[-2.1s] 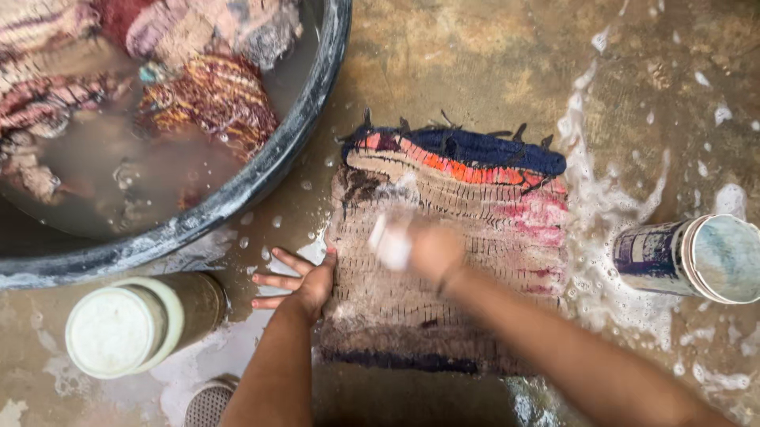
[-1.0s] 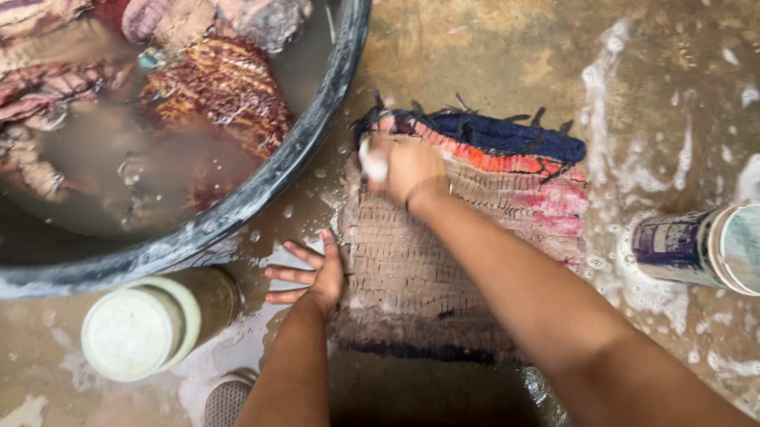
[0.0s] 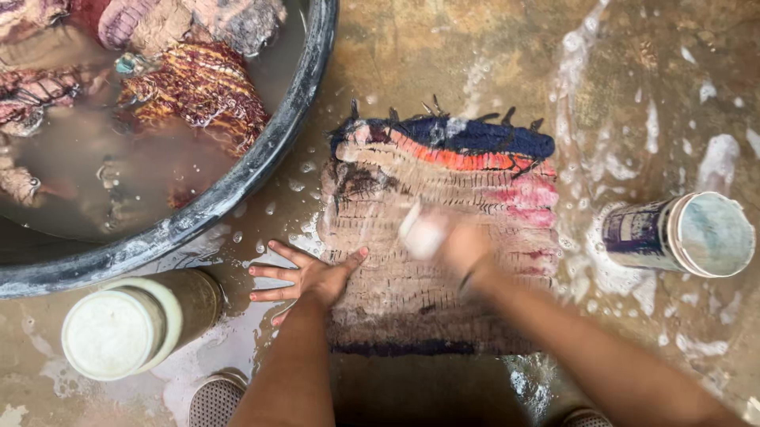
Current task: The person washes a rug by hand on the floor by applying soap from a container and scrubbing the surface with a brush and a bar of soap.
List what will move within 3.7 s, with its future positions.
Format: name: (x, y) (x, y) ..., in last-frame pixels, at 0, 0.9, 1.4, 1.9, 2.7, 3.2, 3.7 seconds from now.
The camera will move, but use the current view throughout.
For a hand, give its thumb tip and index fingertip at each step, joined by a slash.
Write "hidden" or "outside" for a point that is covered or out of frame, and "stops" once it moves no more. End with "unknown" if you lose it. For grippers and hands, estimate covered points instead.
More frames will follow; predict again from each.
white scrub brush: (422, 232) (404, 280) (431, 255) (447, 222) (552, 172) (538, 172) (525, 165)
left hand: (367, 249)/(266, 245) (379, 252)/(361, 171) (419, 274)/(363, 179) (416, 273)/(360, 180) (408, 209)/(351, 138) (401, 242)/(354, 148) (404, 245)/(358, 154)
right hand: (419, 243)/(421, 219) (399, 299)/(417, 283) (427, 266)/(438, 243) (449, 235)/(464, 220) (518, 172)/(547, 148) (504, 157)/(525, 146) (506, 145)/(510, 139)

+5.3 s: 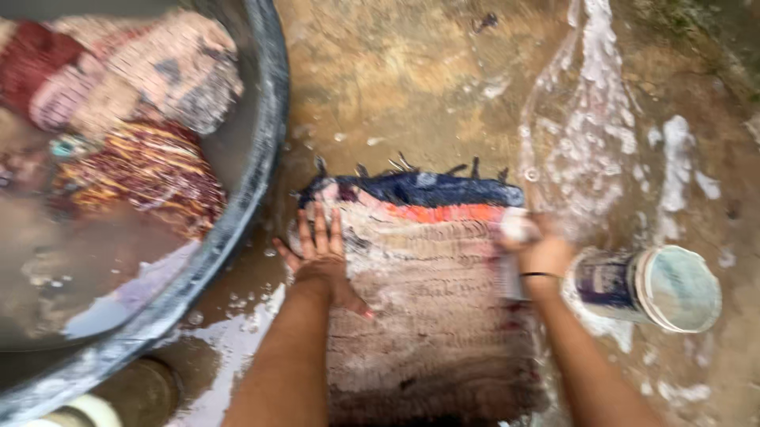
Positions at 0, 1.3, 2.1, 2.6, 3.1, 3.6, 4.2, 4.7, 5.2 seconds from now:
white scrub brush: (514, 247) (378, 347) (310, 205) (313, 202) (343, 207) (388, 221) (469, 217) (500, 222) (496, 253)
left hand: (366, 315)/(328, 205) (302, 321)/(276, 291) (299, 320)/(271, 291) (297, 324)/(269, 293) (299, 325)/(271, 292) (299, 323)/(273, 294) (304, 319)/(280, 288) (299, 323)/(279, 290) (307, 319)/(287, 286)
right hand: (481, 239)/(505, 222) (366, 367)/(347, 330) (309, 236)/(312, 208) (305, 229)/(311, 205) (330, 234)/(346, 196) (367, 242)/(369, 202) (440, 230)/(463, 203) (478, 233)/(492, 212) (467, 269)/(481, 243)

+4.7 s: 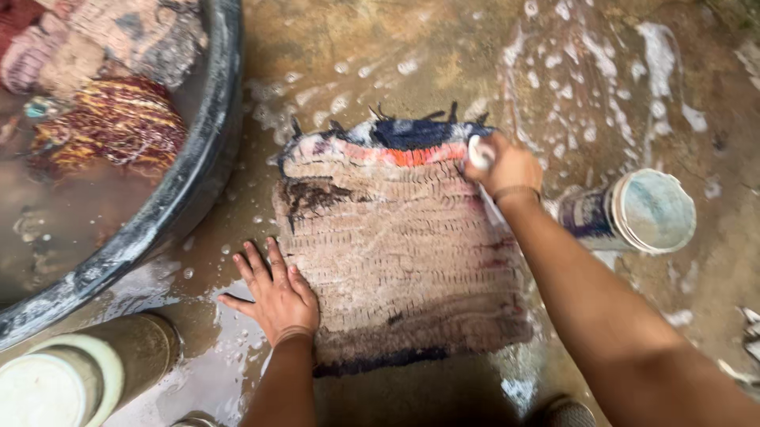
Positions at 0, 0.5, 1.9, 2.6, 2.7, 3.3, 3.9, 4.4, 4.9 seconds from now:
white scrub brush: (483, 168) (478, 197) (340, 287) (338, 258) (368, 258) (378, 261) (427, 291) (403, 278) (391, 298)
left hand: (288, 272)/(267, 243) (296, 267)/(274, 237) (295, 254)/(299, 238) (309, 251)/(298, 224) (359, 267)/(343, 218) (393, 302)/(398, 237) (434, 311)/(423, 273) (400, 288)/(376, 256) (380, 306)/(371, 278)
right hand: (462, 181)/(475, 160) (451, 214)/(464, 188) (328, 293)/(325, 254) (322, 275)/(327, 227) (370, 232)/(373, 200) (442, 236)/(458, 205) (444, 241)/(459, 207) (445, 241)/(460, 208) (450, 239)/(465, 207)

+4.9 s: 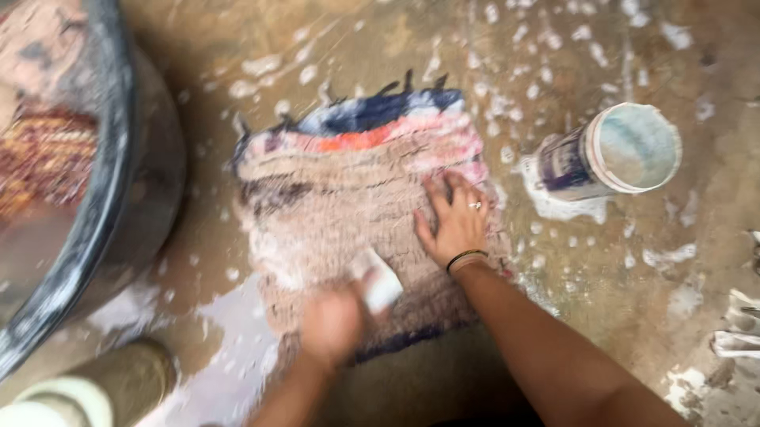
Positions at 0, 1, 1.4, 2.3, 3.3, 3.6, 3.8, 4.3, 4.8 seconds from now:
white scrub brush: (373, 285) (335, 307) (280, 244) (283, 207) (359, 219) (281, 157) (386, 250) (371, 224) (279, 168)
left hand: (363, 295)/(349, 269) (337, 330)/(328, 283) (292, 272)/(263, 243) (302, 230)/(275, 215) (362, 226)/(333, 194) (306, 171)/(269, 147) (390, 256)/(365, 230) (375, 231)/(348, 197) (301, 187)/(265, 172)

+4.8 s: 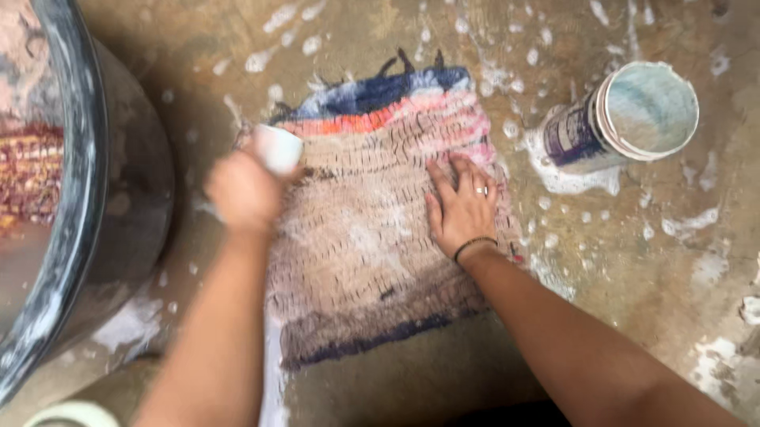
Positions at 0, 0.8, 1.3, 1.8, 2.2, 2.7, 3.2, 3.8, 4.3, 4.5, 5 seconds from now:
white scrub brush: (275, 153) (368, 241) (338, 289) (514, 252) (364, 325) (313, 347) (374, 303) (348, 334) (419, 253) (308, 344) (317, 321)
left hand: (300, 172)/(261, 158) (371, 248)/(362, 238) (317, 342)/(292, 270) (341, 365)/(293, 281) (335, 364)/(277, 279) (324, 361)/(274, 271) (312, 376)/(261, 272) (316, 373)/(272, 272) (321, 372)/(274, 272) (317, 355)/(269, 269) (319, 357)/(260, 280)
right hand: (431, 196)/(432, 162) (375, 271)/(376, 197) (351, 322)/(345, 257) (470, 269)/(496, 233) (360, 348)/(372, 295) (323, 360)/(333, 328) (379, 324)/(395, 306) (348, 357)/(360, 308) (405, 287)/(428, 254) (332, 363)/(329, 323) (334, 331)/(350, 295)

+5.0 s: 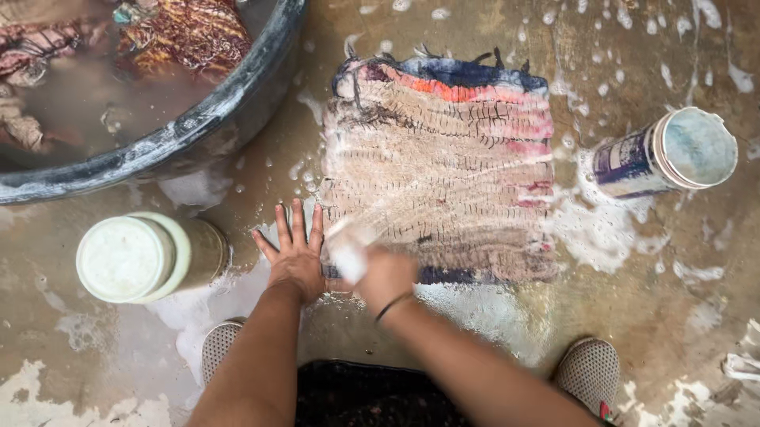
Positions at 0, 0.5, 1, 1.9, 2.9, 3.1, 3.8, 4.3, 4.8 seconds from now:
white scrub brush: (348, 255) (440, 191) (540, 195) (360, 258) (348, 239) (426, 195) (448, 193) (345, 251) (348, 240)
left hand: (344, 284)/(315, 201) (350, 283)/(314, 204) (352, 284)/(320, 205) (340, 280)/(313, 206) (352, 273)/(315, 206) (353, 277)/(314, 206) (360, 275)/(299, 193) (347, 277)/(289, 198) (362, 276)/(294, 203)
right hand: (360, 268)/(383, 242) (429, 212)/(451, 192) (495, 200)/(514, 179) (366, 286)/(381, 252) (377, 240)/(397, 217) (412, 223)/(432, 185) (442, 220)/(456, 184) (353, 284)/(328, 245) (351, 257)/(340, 217)

